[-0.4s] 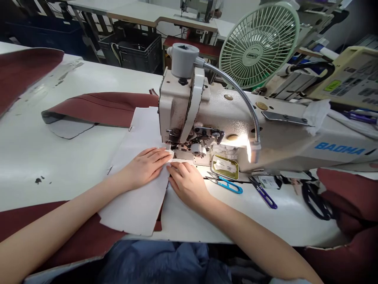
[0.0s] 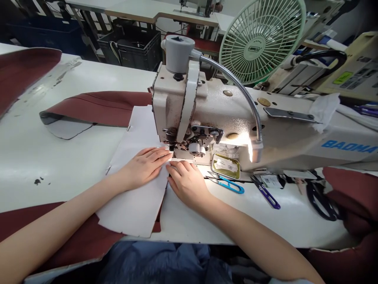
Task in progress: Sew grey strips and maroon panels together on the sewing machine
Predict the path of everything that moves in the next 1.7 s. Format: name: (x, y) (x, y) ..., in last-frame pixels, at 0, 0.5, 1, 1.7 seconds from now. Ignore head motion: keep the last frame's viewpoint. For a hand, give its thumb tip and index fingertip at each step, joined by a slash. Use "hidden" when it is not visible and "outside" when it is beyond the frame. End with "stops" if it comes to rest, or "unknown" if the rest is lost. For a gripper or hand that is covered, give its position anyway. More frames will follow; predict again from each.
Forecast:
white-backed maroon panel: (136, 172) (143, 157) (142, 155) (143, 136)
long maroon strip with grey edging: (80, 235) (93, 209) (69, 219) (76, 177)
left hand: (160, 165)/(173, 157) (163, 152)/(166, 150) (150, 201)/(166, 187) (161, 170)/(168, 169)
right hand: (169, 176)/(168, 168) (171, 183)/(172, 172) (163, 202)/(163, 208) (175, 180)/(171, 178)

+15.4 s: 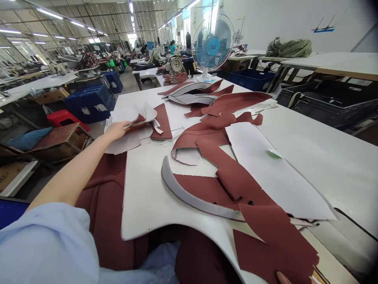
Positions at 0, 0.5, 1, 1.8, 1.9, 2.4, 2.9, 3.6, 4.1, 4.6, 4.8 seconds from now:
white-backed maroon panel: (273, 170) (273, 170) (273, 170) (273, 170) (273, 170) (259, 158) (299, 178) (302, 172) (316, 176) stops
long maroon strip with grey edging: (200, 193) (200, 193) (200, 193) (200, 193) (200, 193) (200, 188) (209, 199) (242, 266) (245, 267) (246, 269) (248, 276)
notched maroon fabric piece: hidden hidden hidden (263, 214) (241, 194) (242, 150) (243, 122) (268, 190) (281, 193) stops
stack of white-backed fabric pieces: (133, 126) (123, 128) (168, 138) (168, 138) (168, 138) (168, 138) hidden hidden hidden hidden hidden
left hand: (132, 127)/(130, 123) (117, 147)/(123, 138) (166, 165)/(176, 144) (266, 229)/(287, 248) (238, 182)/(233, 186) unknown

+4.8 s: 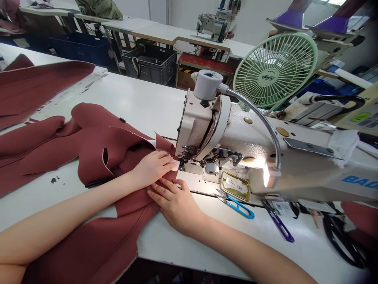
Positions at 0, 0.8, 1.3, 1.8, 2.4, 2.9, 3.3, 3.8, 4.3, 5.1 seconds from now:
white-backed maroon panel: (108, 121) (113, 124) (119, 126) (120, 124) (123, 125) (125, 127) (125, 130) (125, 135) (126, 134) (125, 130)
long maroon strip with grey edging: (102, 246) (112, 247) (110, 248) (121, 246) (126, 249) (132, 247) (131, 253) (126, 262) (127, 268) (138, 248)
notched maroon fabric piece: (105, 154) (110, 156) (111, 154) (113, 154) (114, 155) (109, 163) (104, 173) (85, 211) (98, 250) (111, 243)
left hand: (170, 167)/(175, 165) (174, 166)/(177, 165) (173, 166)/(178, 171) (178, 167)/(176, 168) (171, 161)/(175, 165) (179, 167)/(176, 171) (179, 170)/(179, 170) (125, 182)/(137, 177) (158, 190)/(170, 172) (173, 179)/(177, 175)
right hand: (159, 202)/(149, 192) (164, 202)/(154, 192) (161, 216)/(153, 197) (164, 202)/(158, 187) (169, 202)/(162, 185) (170, 197)/(165, 181) (171, 194)/(167, 178) (171, 193)/(168, 177) (171, 194)/(168, 179) (185, 198)/(180, 189)

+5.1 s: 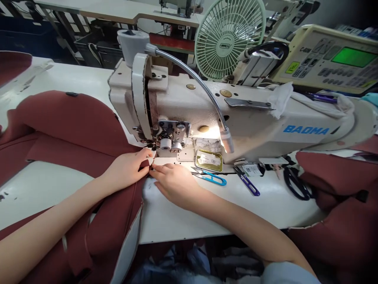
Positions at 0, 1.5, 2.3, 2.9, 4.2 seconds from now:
notched maroon fabric piece: (80, 237) (68, 235) (71, 231) (71, 231) (74, 232)
small white label: hidden (147, 169) (149, 162) (149, 162) (153, 160)
left hand: (146, 165)/(150, 160) (150, 166)/(147, 167) (149, 158)/(141, 167) (148, 159)/(141, 166) (145, 156)/(144, 151)
right hand: (160, 179)/(155, 173) (152, 162)/(153, 164) (147, 159)/(154, 164) (152, 160)/(156, 163) (159, 159)/(160, 162)

